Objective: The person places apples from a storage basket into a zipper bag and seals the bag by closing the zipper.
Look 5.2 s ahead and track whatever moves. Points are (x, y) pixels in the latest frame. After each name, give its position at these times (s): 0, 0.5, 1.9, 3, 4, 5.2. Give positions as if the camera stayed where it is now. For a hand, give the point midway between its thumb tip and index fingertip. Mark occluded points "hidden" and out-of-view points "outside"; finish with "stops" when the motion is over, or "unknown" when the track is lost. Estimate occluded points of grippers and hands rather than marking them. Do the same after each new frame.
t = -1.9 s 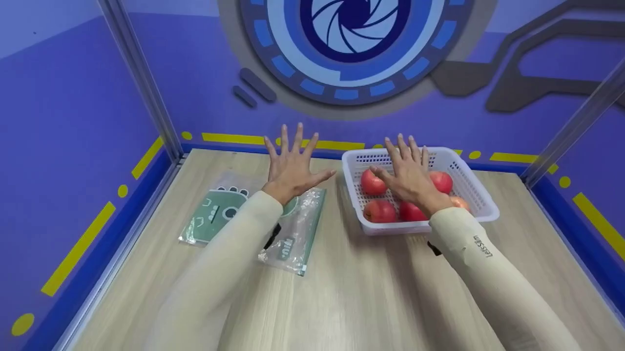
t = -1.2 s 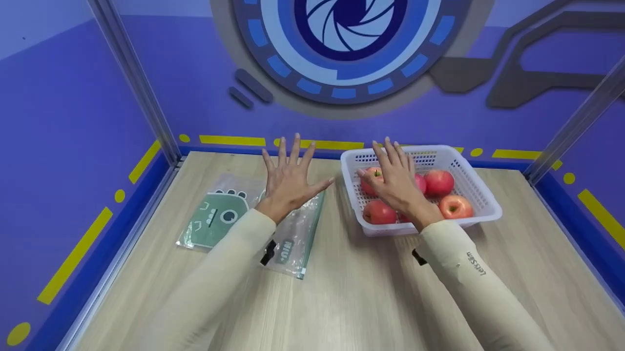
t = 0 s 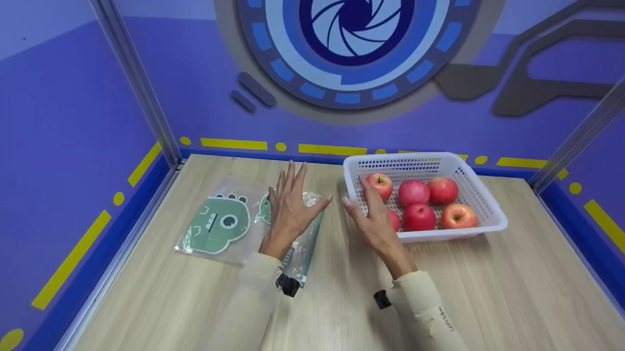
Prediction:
clear zipper bag with green dinosaur print: (251, 230) (251, 230) (252, 228) (253, 226) (274, 209) (283, 208)
left hand: (321, 183) (317, 199) (311, 236) (304, 222) (285, 190) (275, 191)
right hand: (356, 192) (340, 207) (325, 230) (326, 221) (333, 193) (353, 193)

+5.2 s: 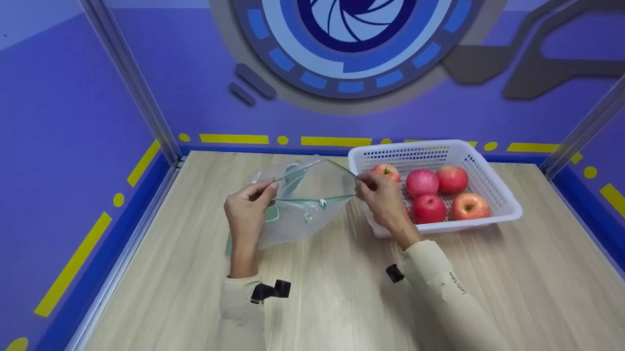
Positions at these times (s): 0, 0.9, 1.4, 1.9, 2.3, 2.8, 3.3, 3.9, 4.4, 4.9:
red apple with yellow-green top: (386, 175) (386, 175) (386, 175) (386, 175) (386, 175) (380, 184) (380, 185) (380, 182) (377, 168) (367, 164)
left hand: (279, 186) (301, 187) stops
right hand: (360, 186) (361, 178) (383, 168) (387, 170) (388, 173) (383, 178) (381, 182) (381, 180) (384, 167) (374, 163)

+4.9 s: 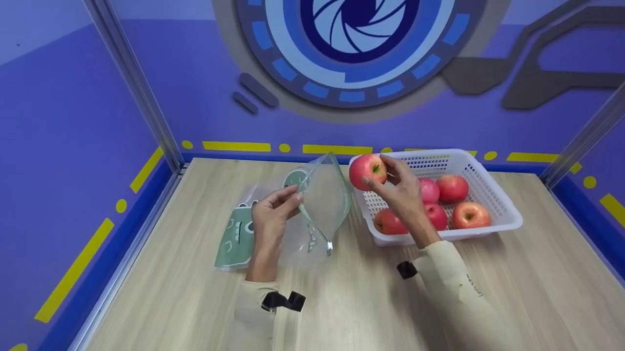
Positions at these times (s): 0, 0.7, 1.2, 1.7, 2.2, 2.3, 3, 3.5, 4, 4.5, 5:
clear zipper bag with green dinosaur print: (290, 217) (291, 217) (290, 218) (292, 219) (298, 220) (299, 221) (308, 223) (304, 216) stops
red apple with yellow-green top: (368, 172) (356, 185) (348, 193) (344, 194) (341, 200) (342, 199) (320, 231) hidden hidden hidden hidden
left hand: (301, 194) (304, 195) (304, 195) (308, 196) (314, 197) (315, 197) (323, 197) (309, 193) (299, 190) (302, 191) (304, 192)
right hand: (375, 171) (367, 184) (359, 192) (353, 194) (346, 200) (346, 200) (353, 200) (370, 195) (372, 201) (380, 200) (394, 210)

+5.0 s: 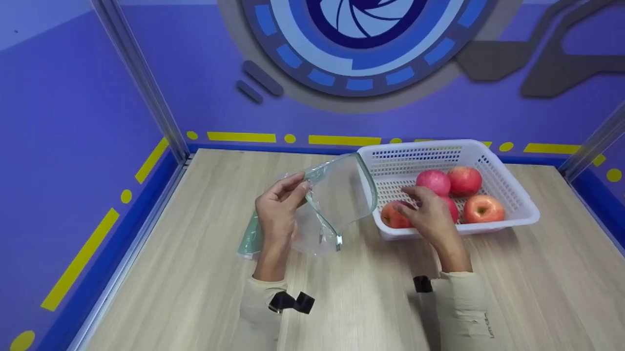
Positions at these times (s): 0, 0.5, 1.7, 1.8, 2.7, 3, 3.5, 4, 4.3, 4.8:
orange-red apple: (396, 214) (396, 214) (404, 197) (406, 193) (405, 182) (397, 186) (378, 193) (371, 195) (373, 194) (320, 219)
left hand: (308, 184) (306, 184) (310, 184) (310, 184) (317, 186) (325, 189) (328, 189) (333, 190) (335, 191) (325, 187)
right hand: (402, 203) (404, 208) (408, 194) (409, 191) (403, 181) (392, 184) (378, 191) (371, 194) stops

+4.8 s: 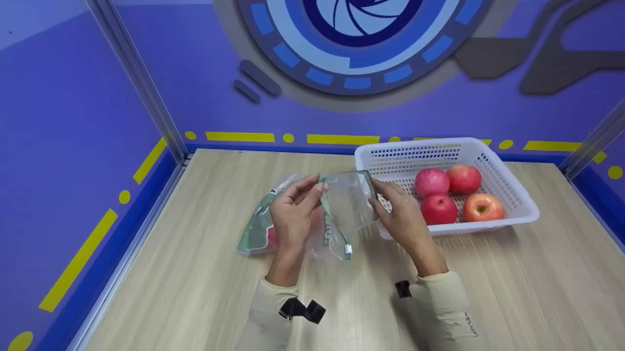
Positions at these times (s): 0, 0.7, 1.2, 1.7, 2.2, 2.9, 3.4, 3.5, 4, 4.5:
orange-red apple: (311, 218) (293, 209) (299, 210) stops
pink apple: (432, 182) (432, 182) (432, 182) (432, 182) (432, 182) (432, 182) (426, 181) (426, 181) (424, 173) (424, 166)
left hand: (323, 186) (294, 178) (308, 180) stops
right hand: (373, 195) (379, 188) (386, 187) (426, 171) (444, 165) (433, 174) (426, 180) (426, 180) (428, 172) (433, 166)

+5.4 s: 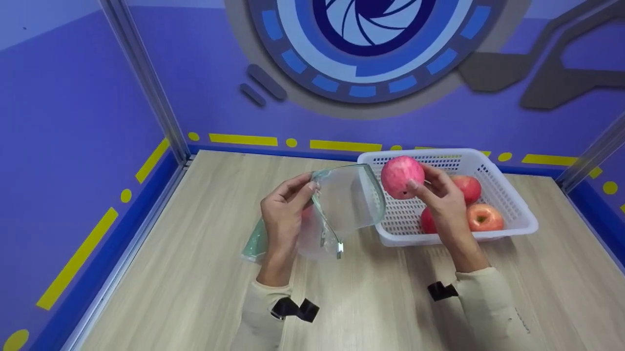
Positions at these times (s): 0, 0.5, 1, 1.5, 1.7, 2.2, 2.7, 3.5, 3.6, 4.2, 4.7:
orange-red apple: (305, 213) (305, 212) (305, 213) (320, 214) stops
pink apple: (402, 177) (390, 182) (368, 194) (346, 211) (311, 222) (303, 221) (302, 222) (305, 223) stops
left hand: (314, 184) (315, 184) (316, 184) (315, 183) (311, 182) (300, 179) stops
right hand: (416, 177) (406, 182) (379, 195) (358, 203) (361, 202) (375, 200) (376, 190) (424, 196) (429, 199) (442, 210) (439, 216)

